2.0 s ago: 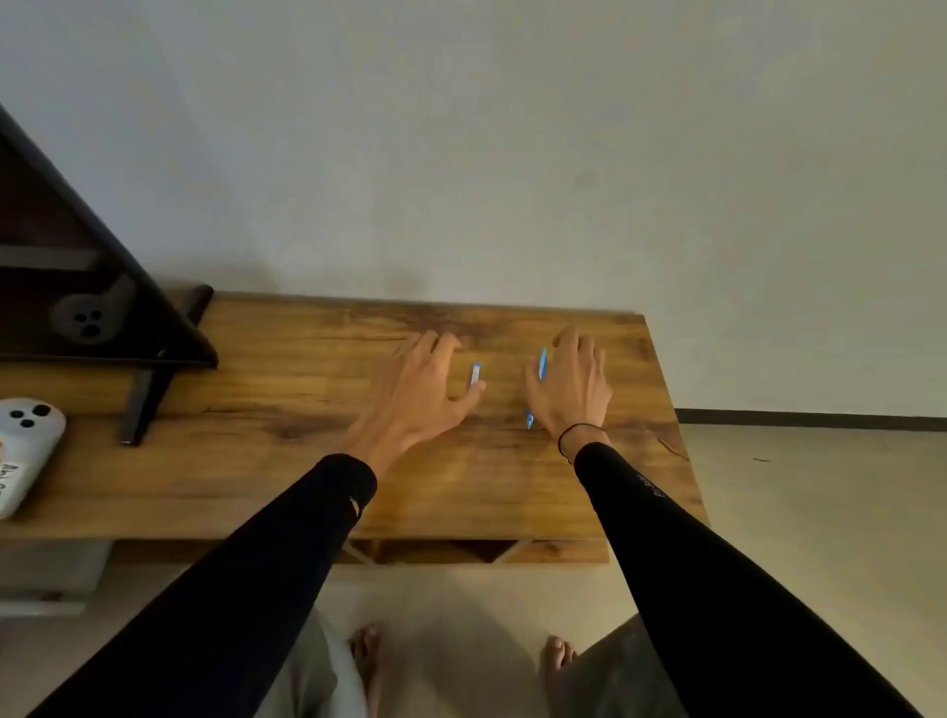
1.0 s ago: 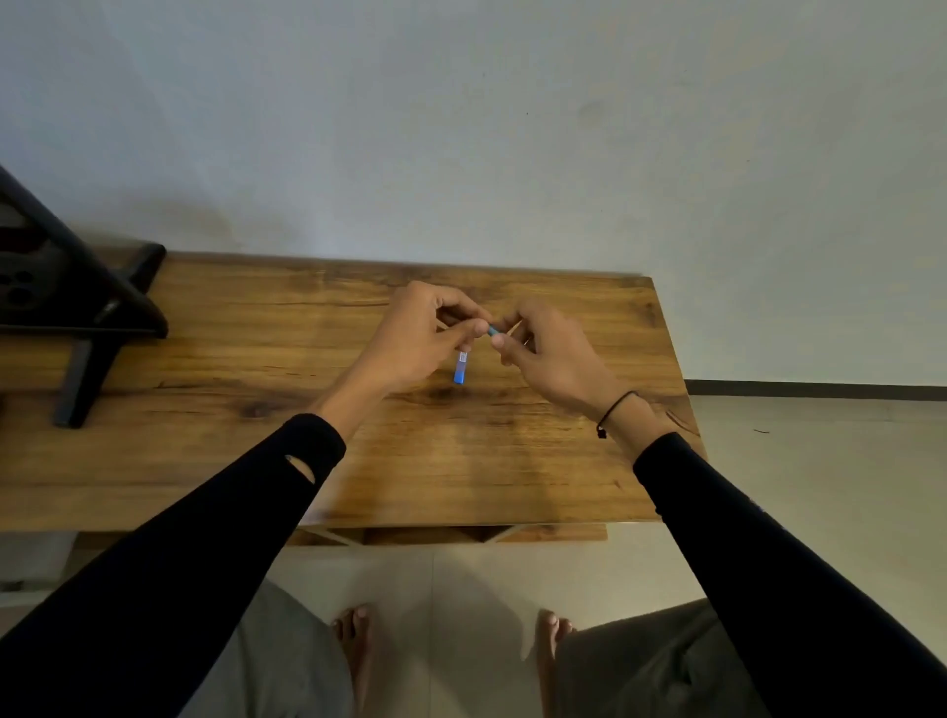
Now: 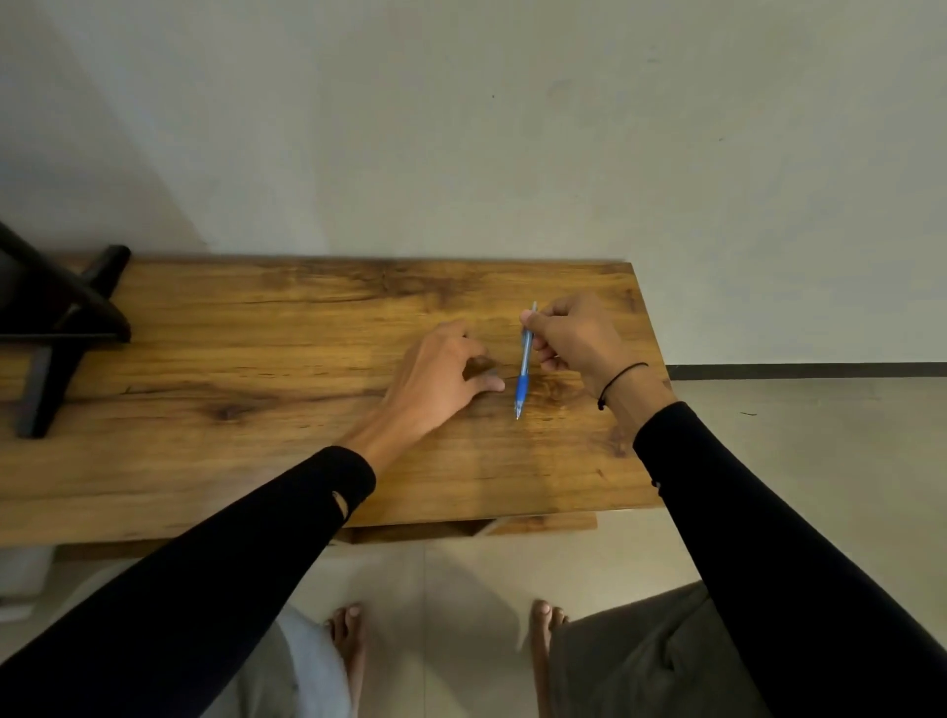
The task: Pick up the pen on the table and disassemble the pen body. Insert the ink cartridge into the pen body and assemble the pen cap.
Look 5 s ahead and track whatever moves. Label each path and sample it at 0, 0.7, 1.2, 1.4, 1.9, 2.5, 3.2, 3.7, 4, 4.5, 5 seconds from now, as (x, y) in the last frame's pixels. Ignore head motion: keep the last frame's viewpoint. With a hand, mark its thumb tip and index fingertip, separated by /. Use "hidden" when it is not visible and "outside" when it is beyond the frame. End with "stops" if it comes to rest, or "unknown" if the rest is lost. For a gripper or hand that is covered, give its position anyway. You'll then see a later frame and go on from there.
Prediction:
blue mechanical pencil: (525, 366) (471, 310) (408, 325) (395, 329) (376, 288) (406, 316) (391, 315) (383, 309) (404, 290) (421, 309) (389, 307)
translucent lead refill case: (436, 347) (436, 347) (436, 347) (436, 347) (431, 342) (426, 337) (425, 331) (417, 324) (448, 306) (447, 324) (415, 323)
blue refill case cap: (435, 371) (435, 371) (435, 371) (435, 371) (435, 371) (445, 348) (458, 319) (472, 328) stops
tiny pencil eraser plug: (534, 305) hidden hidden hidden hidden hidden (497, 359) stops
left hand: (501, 381)/(492, 357) (467, 314)/(474, 303) (415, 325)/(419, 319) (404, 317)/(406, 314) (401, 299)/(397, 288) (433, 334)/(437, 329) (423, 332)/(421, 329) (418, 328)/(416, 326) (446, 305)/(447, 304) (450, 325)/(453, 311) (413, 321)/(413, 311)
right hand: (523, 314)/(525, 334) (509, 291)/(512, 294) (501, 358)/(511, 367) (502, 347)/(515, 361) (407, 362)/(445, 356) (459, 333)/(454, 351) (465, 312)/(463, 330) (492, 313)/(502, 331) (523, 287)/(466, 281) (526, 292)/(454, 260) (549, 301)/(484, 270)

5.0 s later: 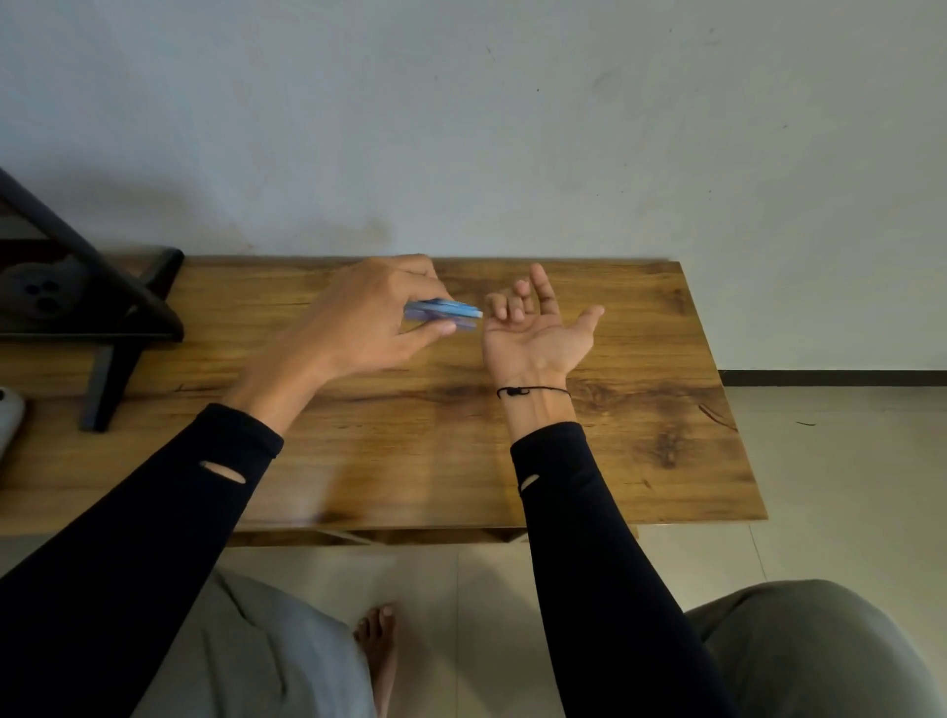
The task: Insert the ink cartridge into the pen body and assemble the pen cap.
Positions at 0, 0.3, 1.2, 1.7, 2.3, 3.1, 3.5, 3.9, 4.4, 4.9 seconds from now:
blue mechanical pencil: (429, 308) (407, 317) (456, 310) (426, 274) (442, 275) (473, 277) stops
translucent lead refill case: (456, 324) (432, 335) (442, 338) stops
thin pencil lead: (503, 320) (526, 319) (525, 327) (526, 295) (527, 251) (533, 218) (525, 223) hidden hidden hidden
left hand: (452, 322)/(452, 312) (432, 336)/(421, 341) (506, 337)/(495, 323) (471, 286)/(468, 287) (488, 284)/(484, 285) (470, 263)/(498, 281) (470, 267)/(494, 287) (471, 264)/(505, 273) (472, 265)/(485, 300) (466, 267)/(478, 300)
right hand: (592, 302)/(525, 271) (623, 292)/(547, 257) (624, 280)/(536, 256) (553, 256)/(520, 258) (508, 264)/(513, 271) (516, 238)/(518, 246) (505, 245)/(508, 249) (501, 263)/(501, 253) (566, 341)/(547, 350) (546, 361)/(541, 363)

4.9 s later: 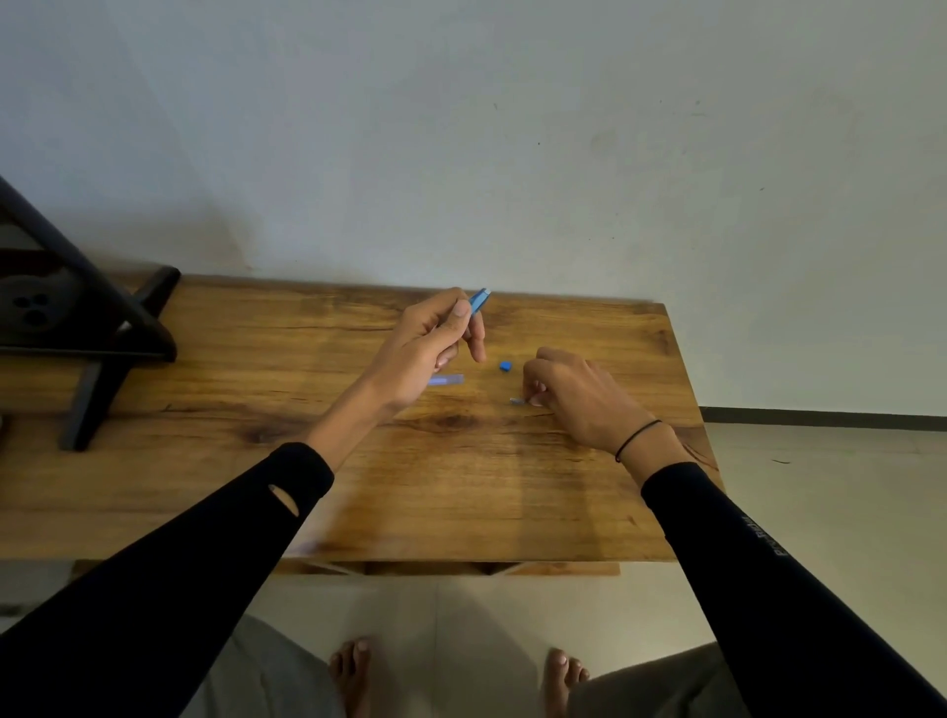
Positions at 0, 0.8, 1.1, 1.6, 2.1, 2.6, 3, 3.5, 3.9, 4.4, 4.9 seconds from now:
blue mechanical pencil: (469, 311) (483, 331) (487, 335) (486, 337) (486, 343) (477, 340) (476, 338) (470, 333) (473, 331) (481, 336) (482, 337)
clear blue pencil end cap: (516, 400) (516, 400) (516, 400) (516, 400) (516, 400) (516, 400) hidden hidden hidden (519, 323) (511, 326)
left hand: (465, 303)/(476, 336) (481, 325)/(485, 360) (487, 328)/(490, 362) (487, 329)/(488, 366) (489, 335)/(486, 371) (484, 333)/(482, 363) (479, 331)/(477, 360) (474, 325)/(474, 356) (476, 325)/(475, 358) (486, 329)/(485, 360) (491, 326)/(488, 359)
right hand: (537, 395)/(532, 397) (529, 315)/(526, 306) (517, 322)/(539, 294) (517, 325)/(539, 298) (517, 332)/(536, 307) (530, 347)/(540, 312) (518, 407)/(515, 404) (554, 314)/(540, 313) (553, 303)/(544, 308) (520, 310)/(535, 306) (512, 318)/(525, 314)

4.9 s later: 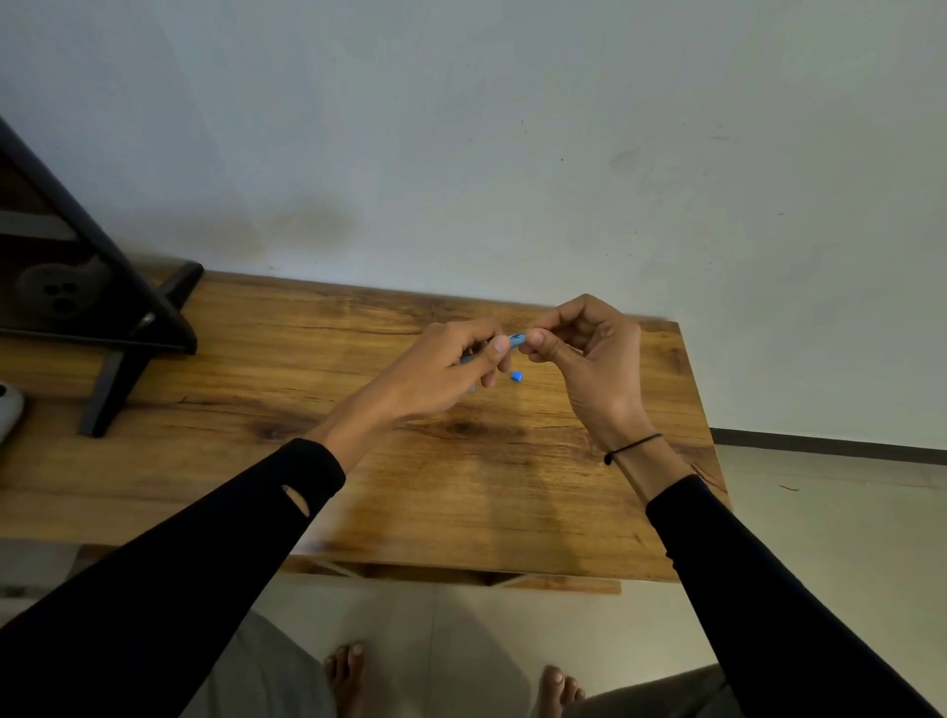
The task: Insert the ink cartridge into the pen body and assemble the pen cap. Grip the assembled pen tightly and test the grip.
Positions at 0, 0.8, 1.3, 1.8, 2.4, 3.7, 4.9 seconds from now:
blue mechanical pencil: (496, 346) (490, 336) (541, 328) (613, 330) (618, 311) (686, 229) (846, 14)
clear blue pencil end cap: (525, 338) (513, 325) (575, 286) (676, 288) (687, 267) (802, 167) outside
left hand: (505, 336)/(501, 369) (503, 329)/(504, 353) (524, 370)/(524, 372) (484, 386)/(480, 375) (477, 399)/(476, 384) stops
right hand: (527, 330)/(540, 327) (514, 318)/(516, 327) (573, 294)/(548, 300) (664, 284)/(650, 320) (671, 259)/(654, 303) (774, 161)/(744, 220) outside

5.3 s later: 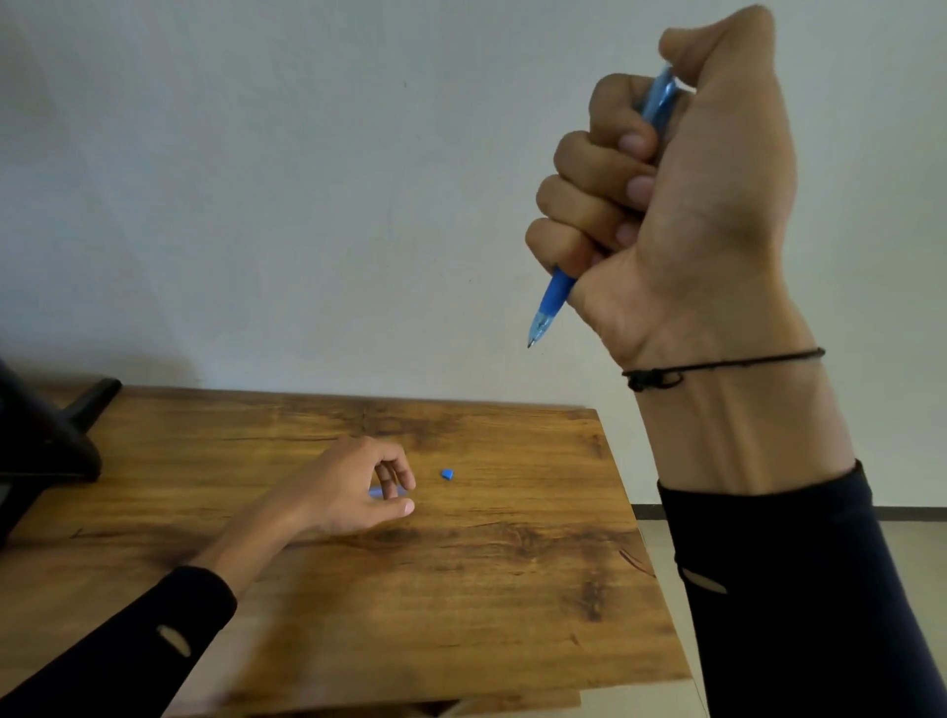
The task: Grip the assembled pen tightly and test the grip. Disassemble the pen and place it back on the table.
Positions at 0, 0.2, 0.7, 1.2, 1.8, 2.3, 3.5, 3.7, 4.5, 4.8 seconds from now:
blue mechanical pencil: (602, 206) (583, 209) (571, 215) (572, 217) (581, 214) (572, 219) (518, 413) (510, 435) hidden hidden
clear blue pencil end cap: (670, 73) (646, 78) (640, 87) (644, 87) (659, 88) (641, 94) (502, 353) (497, 398) hidden hidden
left hand: (413, 506)/(410, 493) (412, 502)/(408, 490) (409, 503)/(406, 491) (407, 504)/(405, 489) (404, 504)/(403, 490) (405, 502)/(402, 487) (400, 489)/(392, 471) (399, 490)/(392, 472) (388, 494)/(387, 488) (392, 487)/(389, 487)
right hand: (656, 53)/(667, 146) (635, 55)/(649, 147) (626, 75)/(631, 162) (633, 73)/(634, 160) (657, 72)/(642, 161) (641, 90)/(604, 156) (497, 380)/(506, 386) (497, 420)/(510, 418) (468, 461)/(478, 441) (455, 469)/(447, 467)

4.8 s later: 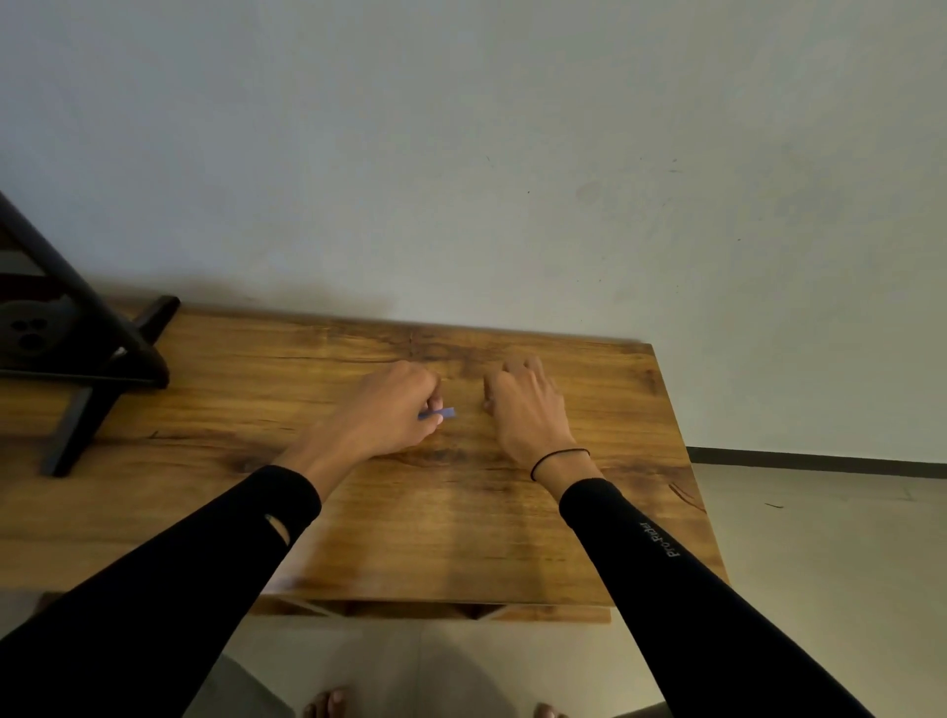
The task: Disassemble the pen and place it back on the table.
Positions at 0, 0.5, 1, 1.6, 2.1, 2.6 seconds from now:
blue mechanical pencil: hidden hidden (557, 454) (557, 454) (537, 420) (515, 417)
translucent lead refill case: (435, 413) (444, 401) (452, 395) (464, 396) (467, 416) (471, 420)
blue refill case cap: (490, 397) (482, 392) (474, 387) (476, 392) (471, 396) (465, 394)
clear blue pencil end cap: hidden hidden hidden hidden (535, 378) (508, 373)
left hand: (439, 410)/(436, 410) (453, 399)/(449, 395) (458, 396)/(454, 389) (465, 398)/(461, 395) (463, 405)/(467, 402) (474, 399)/(460, 389)
right hand: (502, 396)/(494, 394) (476, 377)/(486, 371) (475, 386)/(477, 385) (476, 382)/(479, 381) (534, 412)/(551, 415) (493, 403)/(522, 408)

